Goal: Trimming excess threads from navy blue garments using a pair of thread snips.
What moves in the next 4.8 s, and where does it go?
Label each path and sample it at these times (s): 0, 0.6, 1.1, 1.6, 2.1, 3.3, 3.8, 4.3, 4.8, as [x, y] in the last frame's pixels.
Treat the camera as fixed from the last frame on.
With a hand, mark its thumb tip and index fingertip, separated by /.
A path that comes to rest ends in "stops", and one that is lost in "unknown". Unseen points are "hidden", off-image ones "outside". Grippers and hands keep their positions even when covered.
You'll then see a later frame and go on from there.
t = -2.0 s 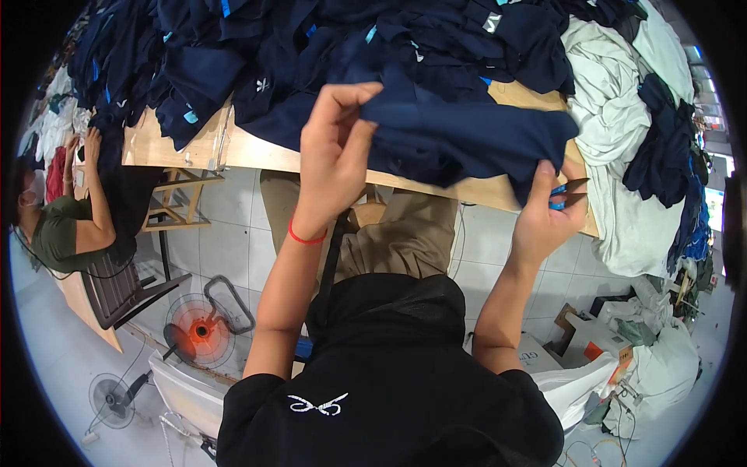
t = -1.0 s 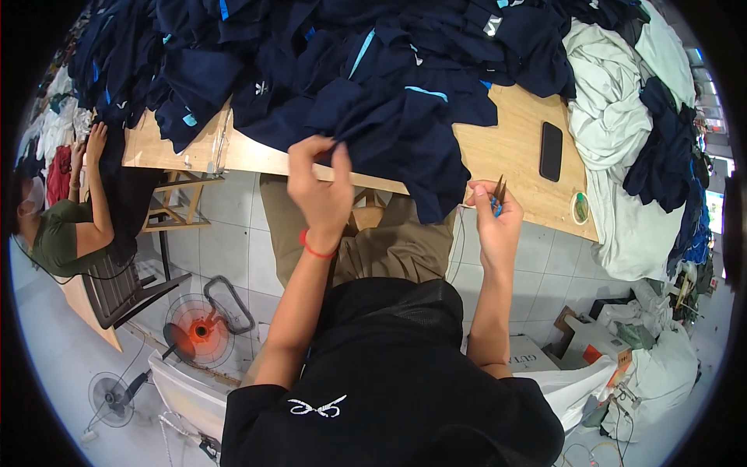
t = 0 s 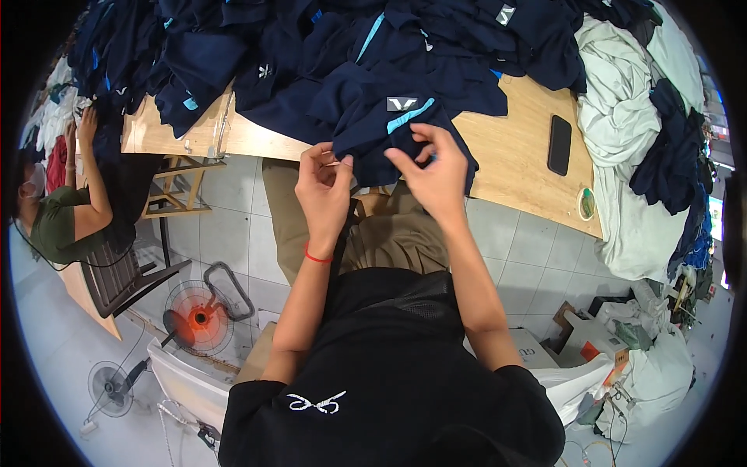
navy garment with light blue trim: [391, 126] [403, 149] [396, 157] [394, 149] [402, 142] [397, 137] [389, 129] [391, 134] [394, 135]
blue-handled thread snips: [430, 158] [515, 193] [491, 199] [481, 194] [514, 205] [489, 203] [468, 208] [459, 224] [459, 230]
left hand: [344, 156]/[336, 152] [312, 150]/[329, 140] [327, 160]/[333, 143] [384, 189]/[379, 157] [329, 170]/[318, 119] [376, 172]/[393, 187] [394, 184]/[399, 161] [415, 201]/[398, 153] [417, 206]/[406, 161]
right hand: [404, 147]/[416, 136] [517, 174]/[510, 177] [479, 190]/[474, 189] [473, 183]/[473, 190] [526, 177]/[518, 181] [477, 185]/[481, 179] [435, 195]/[439, 200] [443, 217]/[455, 201] [428, 223]/[450, 217]

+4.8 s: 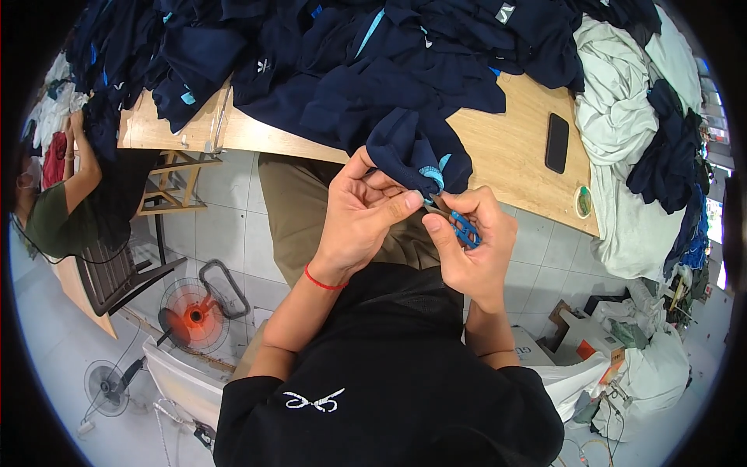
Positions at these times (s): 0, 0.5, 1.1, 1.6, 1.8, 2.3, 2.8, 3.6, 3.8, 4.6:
left hand: [415, 198]/[403, 152] [417, 199]/[399, 166] [418, 195]/[397, 165] [417, 197]/[397, 166] [416, 197]/[396, 166] [412, 196]/[390, 164] [414, 199]/[394, 166] [405, 189]/[386, 155] [408, 193]/[389, 163] [404, 194]/[388, 155]
right hand: [426, 215]/[448, 209] [426, 210]/[445, 207] [428, 204]/[443, 205] [425, 205]/[444, 205] [424, 206]/[442, 205] [424, 204]/[439, 207] [423, 202]/[439, 205] [425, 201]/[442, 194] [426, 190]/[436, 186] [420, 197]/[422, 187]

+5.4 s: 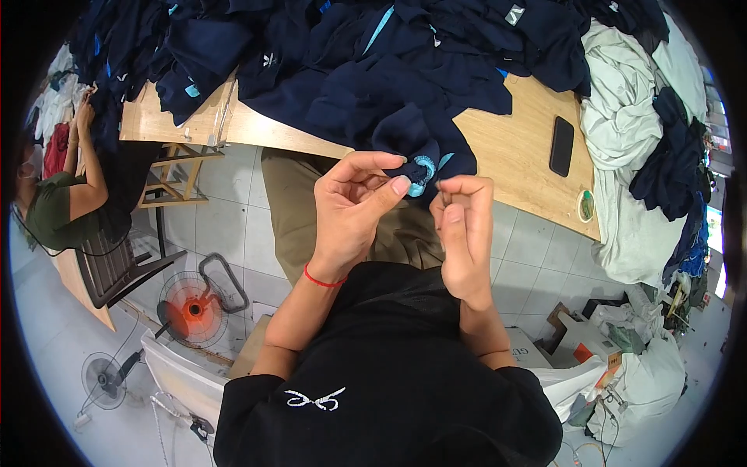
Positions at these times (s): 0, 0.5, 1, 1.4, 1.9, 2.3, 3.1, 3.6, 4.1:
blue-handled thread snips: [453, 216] [447, 212] [455, 217] [463, 224] [458, 206] [463, 204] [455, 219] [459, 220] [477, 221]
left hand: [401, 187]/[395, 160] [400, 189]/[396, 165] [405, 191]/[401, 167] [405, 188]/[399, 165] [403, 189]/[394, 168] [414, 208]/[410, 186] [408, 198]/[404, 175] [410, 200]/[407, 176] [418, 207]/[409, 180]
right hand: [439, 201]/[444, 187] [425, 198]/[439, 199] [426, 195]/[439, 200] [424, 201]/[442, 188] [425, 186]/[431, 186] [432, 190]/[438, 190] [429, 205]/[445, 202] [429, 203]/[443, 206] [435, 203]/[451, 195]

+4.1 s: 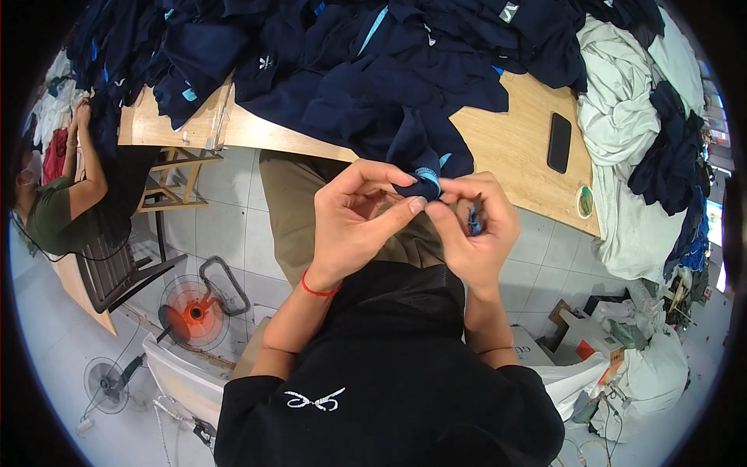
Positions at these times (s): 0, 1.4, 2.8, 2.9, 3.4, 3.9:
navy garment with light blue trim: [394, 126] [400, 140] [405, 146] [401, 136] [401, 132] [397, 128]
blue-handled thread snips: [474, 218] [472, 187] [514, 191] [512, 192] [497, 177] [441, 181]
left hand: [415, 205]/[405, 178] [389, 220]/[388, 212] [363, 194]/[380, 169] [408, 190]/[411, 173] [393, 159]/[395, 161] [377, 147]/[369, 140]
right hand: [432, 201]/[448, 192] [436, 186]/[443, 170] [478, 181]/[492, 176] [472, 182]/[487, 176] [471, 161]/[469, 150] [436, 194]/[444, 186]

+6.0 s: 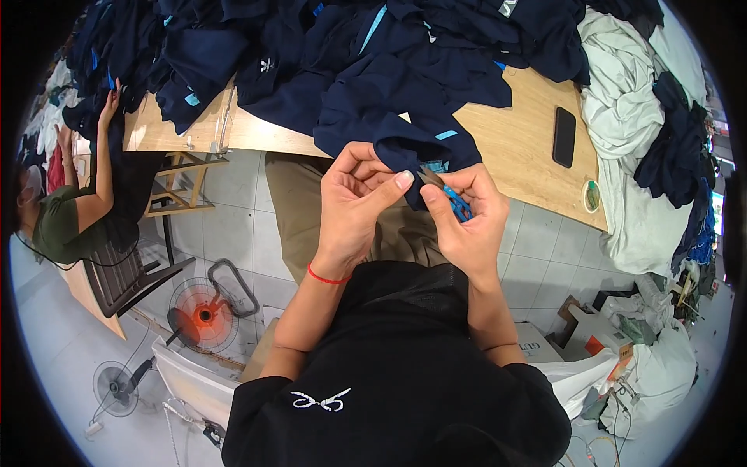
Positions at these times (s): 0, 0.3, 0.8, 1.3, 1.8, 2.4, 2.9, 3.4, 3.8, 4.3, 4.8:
navy garment with light blue trim: [399, 126] [399, 126] [399, 126] [400, 127] [397, 128] [397, 128] [396, 125] [396, 127] [396, 128] [397, 141] [396, 141]
blue-handled thread snips: [447, 194] [447, 192] [446, 192] [447, 192] [467, 196] [445, 200] [457, 192] [453, 165] [482, 163] [464, 179] [467, 180]
left hand: [405, 177]/[387, 155] [407, 181]/[390, 158] [409, 182]/[392, 159] [410, 181]/[393, 159] [368, 143]/[370, 136] [367, 146]/[368, 139] [367, 148]/[369, 141] [393, 165]/[386, 160] [394, 164]/[382, 152] [340, 165]/[345, 151] [363, 158]/[362, 142]
right hand: [424, 187]/[442, 189] [424, 186]/[441, 188] [421, 186]/[440, 187] [427, 183]/[443, 185] [447, 189]/[462, 190] [421, 195]/[443, 190] [437, 186]/[451, 184] [427, 160]/[427, 161] [452, 158]/[449, 158] [447, 174]/[449, 168] [445, 181]/[449, 179]

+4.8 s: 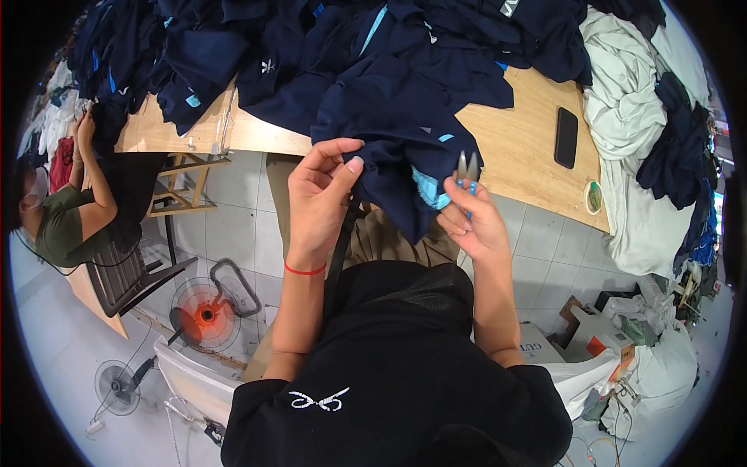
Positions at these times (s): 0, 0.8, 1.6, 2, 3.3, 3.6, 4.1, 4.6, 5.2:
navy garment with light blue trim: [394, 142] [395, 132] [395, 133] [395, 133] [456, 137] [408, 132] [410, 123] [405, 117] [386, 123]
blue-handled thread snips: [466, 181] [496, 188] [455, 211] [455, 216] [588, 181] [567, 154] [526, 168] [505, 175] [492, 170]
left hand: [361, 161]/[360, 145] [429, 227]/[444, 210] [402, 190]/[399, 163] [397, 189]/[399, 161] [396, 183]/[383, 172] [277, 124]/[263, 108] [404, 173]/[390, 130] [442, 173]/[437, 143] [335, 136]/[315, 110]
right hand: [444, 182]/[448, 180] [491, 177]/[490, 183] [429, 207]/[460, 189] [425, 206]/[455, 199] [562, 144]/[567, 146] [551, 131]/[551, 124] [500, 157]/[498, 154] [486, 169]/[486, 157] [467, 160]/[470, 150]

